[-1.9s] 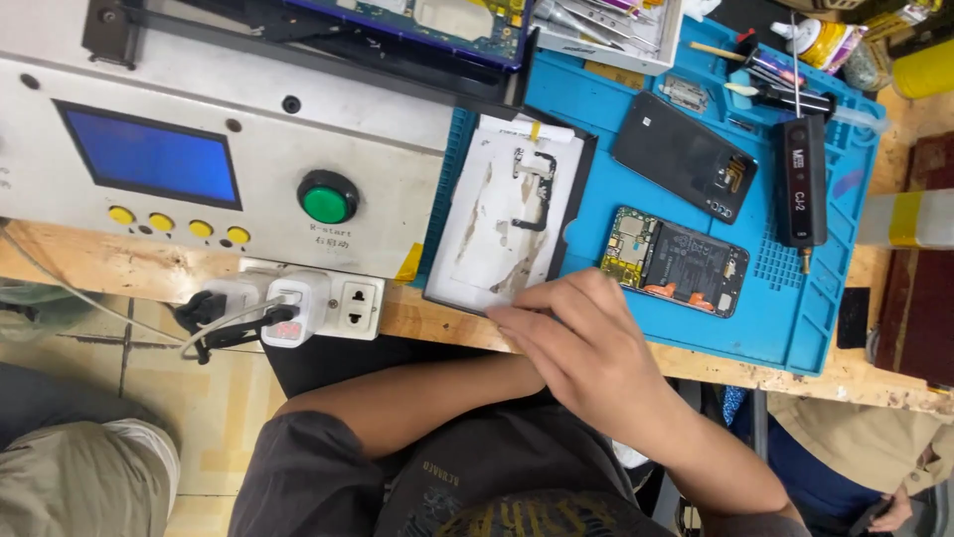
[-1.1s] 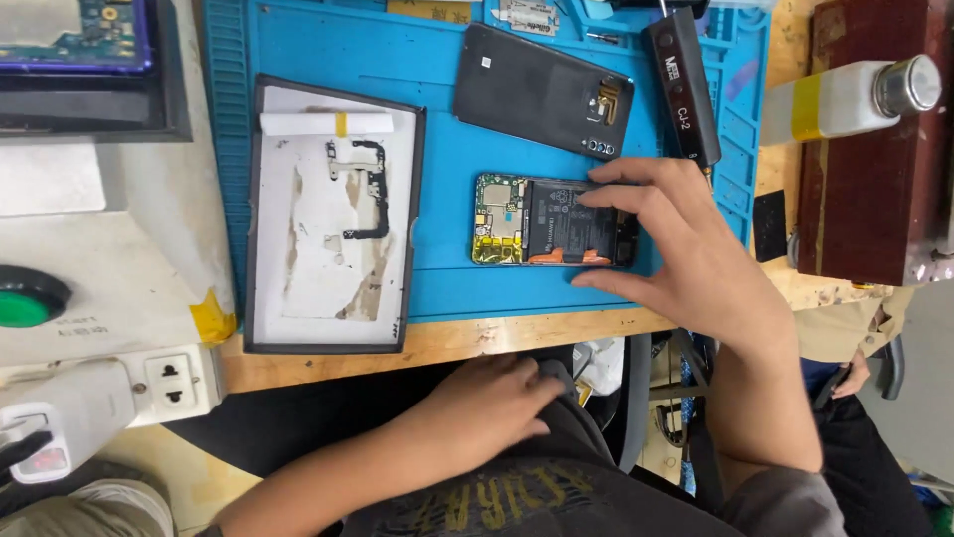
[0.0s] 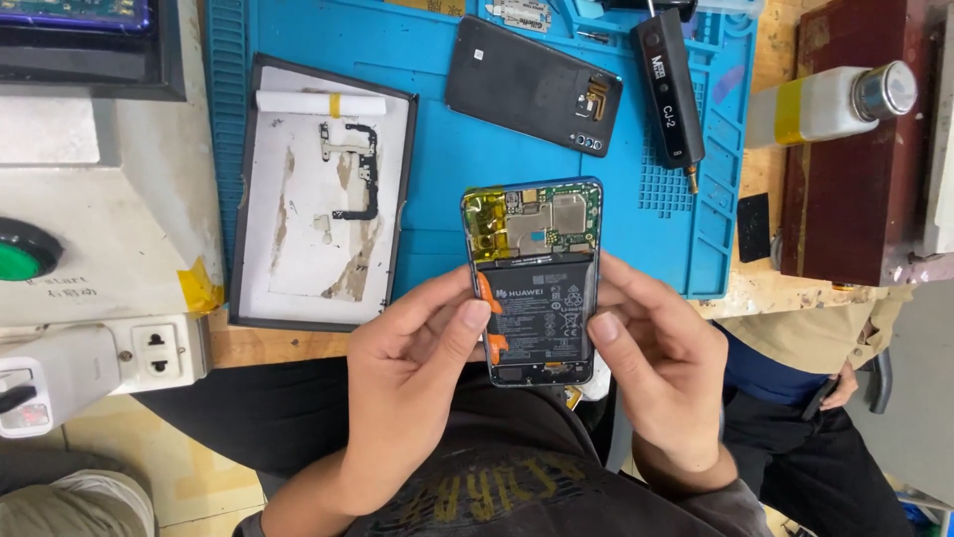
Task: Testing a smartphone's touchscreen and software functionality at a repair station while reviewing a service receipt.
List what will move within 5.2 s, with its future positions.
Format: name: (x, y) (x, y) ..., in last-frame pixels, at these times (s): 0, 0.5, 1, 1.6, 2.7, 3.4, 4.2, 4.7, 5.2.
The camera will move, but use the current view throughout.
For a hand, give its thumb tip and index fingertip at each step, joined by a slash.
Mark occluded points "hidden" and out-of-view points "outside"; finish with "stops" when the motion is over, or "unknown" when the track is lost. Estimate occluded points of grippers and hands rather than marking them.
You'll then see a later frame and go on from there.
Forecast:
blue Huawei smartphone with open back: (534, 282) (515, 285) (514, 293) (517, 261) (606, 182) (562, 137) (592, 168) (611, 185) (589, 396)
left hand: (476, 316)/(476, 265) (468, 334)/(460, 285) (463, 342)/(455, 292) (510, 352)/(498, 281) (432, 357)/(436, 305) (554, 309)/(409, 114) (513, 239)/(380, 99) (505, 359)/(404, 97) (407, 317)/(562, 159)
right hand: (596, 323)/(609, 260) (574, 272)/(570, 222) (582, 272)/(574, 237) (540, 268)/(489, 198) (698, 159)/(478, 158) (657, 101)/(464, 125) (676, 137)/(492, 128) (700, 148)/(525, 151) (735, 381)/(492, 330)

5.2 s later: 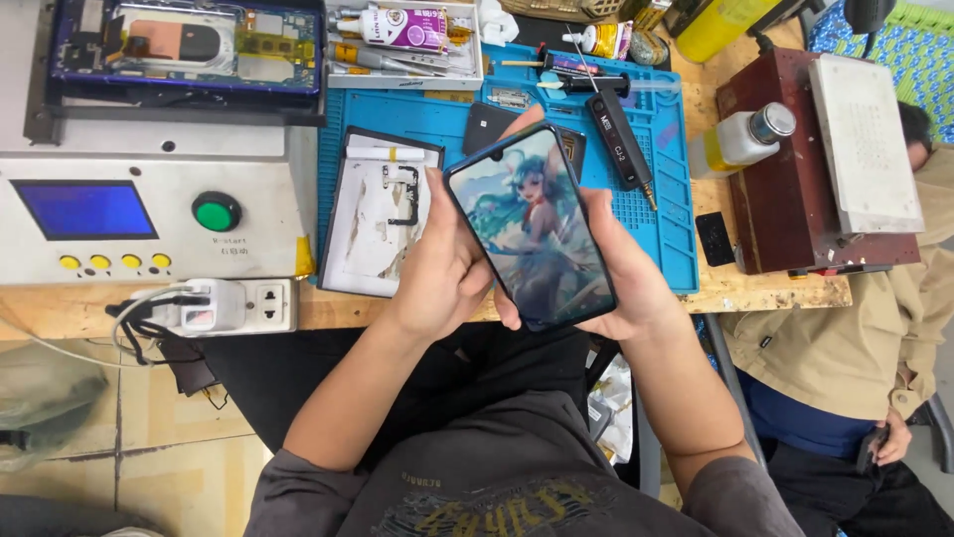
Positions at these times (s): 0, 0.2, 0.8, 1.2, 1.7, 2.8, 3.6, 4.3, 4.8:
blue Huawei smartphone with open back: (531, 227) (514, 215) (467, 209) (490, 222) (494, 222) (511, 233) (504, 231) (509, 233) (556, 264)
left hand: (433, 179)/(517, 131) (420, 159)/(494, 111) (360, 154)/(452, 113) (385, 153)/(481, 120) (388, 153)/(485, 126) (417, 158)/(482, 140) (415, 153)/(513, 136) (435, 152)/(528, 141) (485, 176)/(570, 171)
right hand: (598, 197)/(481, 214) (589, 165)/(472, 202) (564, 381)/(522, 294) (553, 334)/(532, 217) (530, 398)/(492, 306) (534, 330)/(519, 216) (562, 382)/(529, 292) (625, 337)/(584, 264) (725, 262)/(688, 223)

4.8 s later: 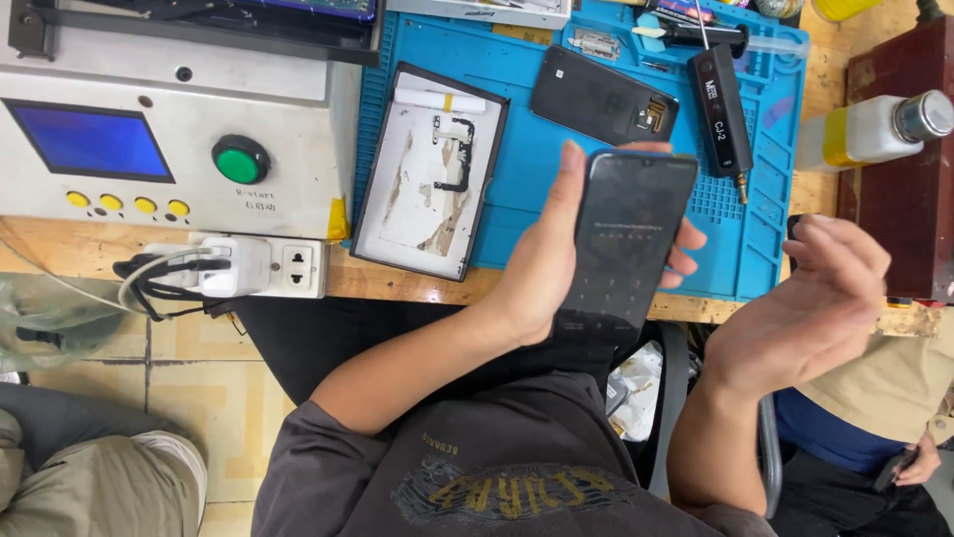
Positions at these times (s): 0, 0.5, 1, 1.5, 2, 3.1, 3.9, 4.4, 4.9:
blue Huawei smartphone with open back: (622, 257) (611, 246) (537, 218) (605, 200) (588, 194) stops
white paper service receipt: (440, 100) (440, 100) (435, 109) (573, 12) (605, 283) (566, 328) (653, 295) (627, 332) (590, 356)
yellow tape strip: (447, 101) (447, 101) (448, 107) (532, 188) (633, 285) (525, 288) (507, 88) stops
left hand: (568, 150)/(676, 155) (744, 270)/(700, 179) (645, 187)/(672, 132) (649, 232)/(643, 158) (620, 316)/(619, 289) (496, 243)/(475, 259) (704, 299)/(710, 238) (632, 354)/(652, 346) (618, 391)/(579, 379)
right hand: (865, 304)/(814, 241) (939, 123)/(905, 78) (441, 130)/(446, 92) (600, 20)/(626, 57) (637, 296)/(615, 279) (597, 340)/(575, 305) (681, 331)/(675, 305) (687, 344)/(665, 328) (647, 370)/(637, 363)

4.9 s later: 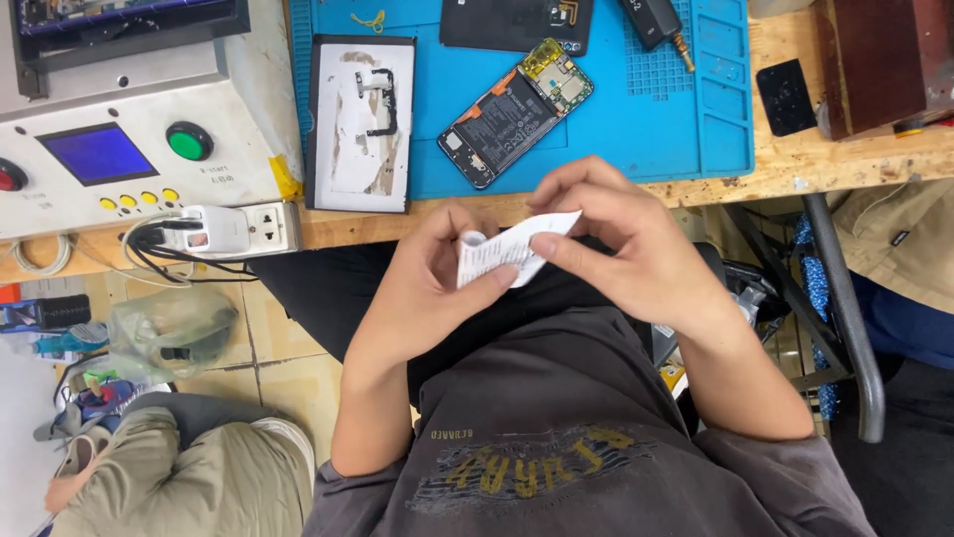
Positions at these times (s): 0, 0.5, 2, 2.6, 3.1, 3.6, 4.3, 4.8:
blue Huawei smartphone with open back: (514, 115) (514, 115) (514, 115) (514, 115) (514, 115) (533, 108) (480, 97) (477, 132)
white paper service receipt: (511, 251) (505, 235) (516, 233) (518, 236) outside (471, 13) stops
left hand: (512, 267)/(467, 260) (480, 293)/(449, 278) (556, 319)/(554, 277) (557, 320)/(556, 278) (550, 294)/(513, 222) (548, 157)/(525, 65) (441, 112)/(495, 59) (419, 131)/(508, 99)
right hand: (538, 242)/(535, 240) (554, 197)/(567, 164) (500, 151)/(479, 136) (504, 149)/(483, 141) (614, 22)/(619, 8) unknown

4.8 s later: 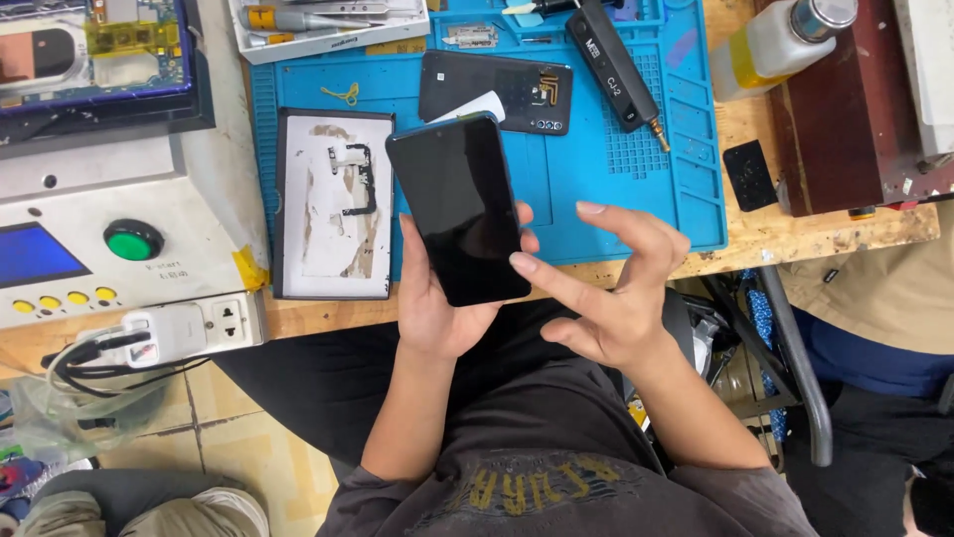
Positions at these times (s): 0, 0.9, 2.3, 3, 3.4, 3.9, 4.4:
blue Huawei smartphone with open back: (459, 209) (446, 207) (435, 202) stops
left hand: (405, 221)/(498, 188) (404, 217)/(479, 164) (404, 218)/(491, 177) (405, 217)/(489, 172) (403, 217)/(489, 174) (405, 216)/(493, 181) (406, 217)/(495, 191)
right hand: (552, 345)/(517, 256) (540, 336)/(520, 264) (523, 346)/(496, 270) (534, 351)/(511, 278) (510, 356)/(485, 292) (497, 335)/(473, 262) (477, 338)/(456, 256)

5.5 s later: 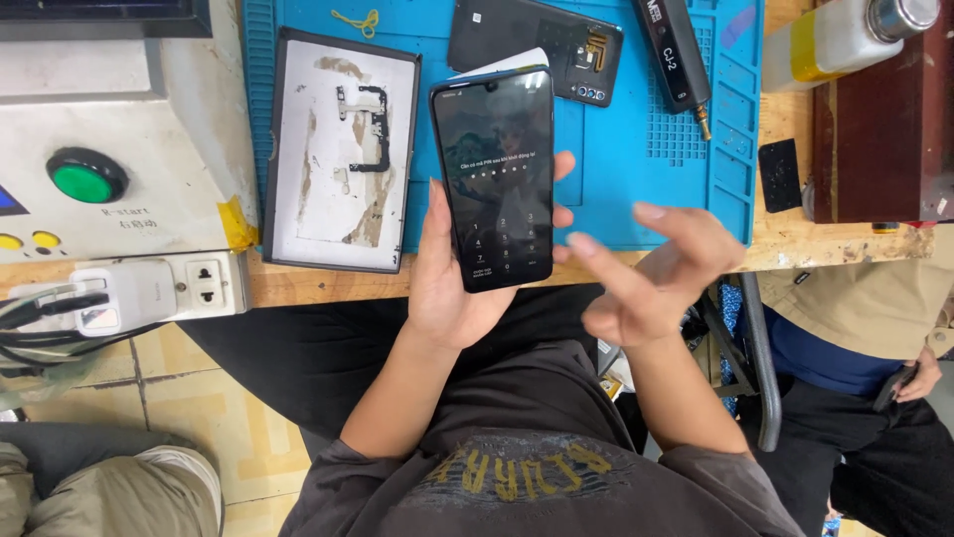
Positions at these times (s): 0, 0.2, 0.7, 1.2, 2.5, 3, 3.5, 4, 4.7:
blue Huawei smartphone with open back: (496, 179) (502, 191) stops
left hand: (437, 186)/(533, 142) (440, 192)/(537, 149) (448, 207)/(535, 152) (434, 206)/(530, 163) (437, 197)/(532, 166) (441, 195)/(538, 163) (446, 202)/(535, 156) stops
right hand: (596, 329)/(574, 234) (652, 307)/(628, 213) (637, 335)/(618, 227) (541, 357)/(529, 263) (544, 335)/(541, 228) (540, 338)/(552, 229) (565, 341)/(551, 236) (574, 364)/(552, 263) (589, 355)/(569, 256)

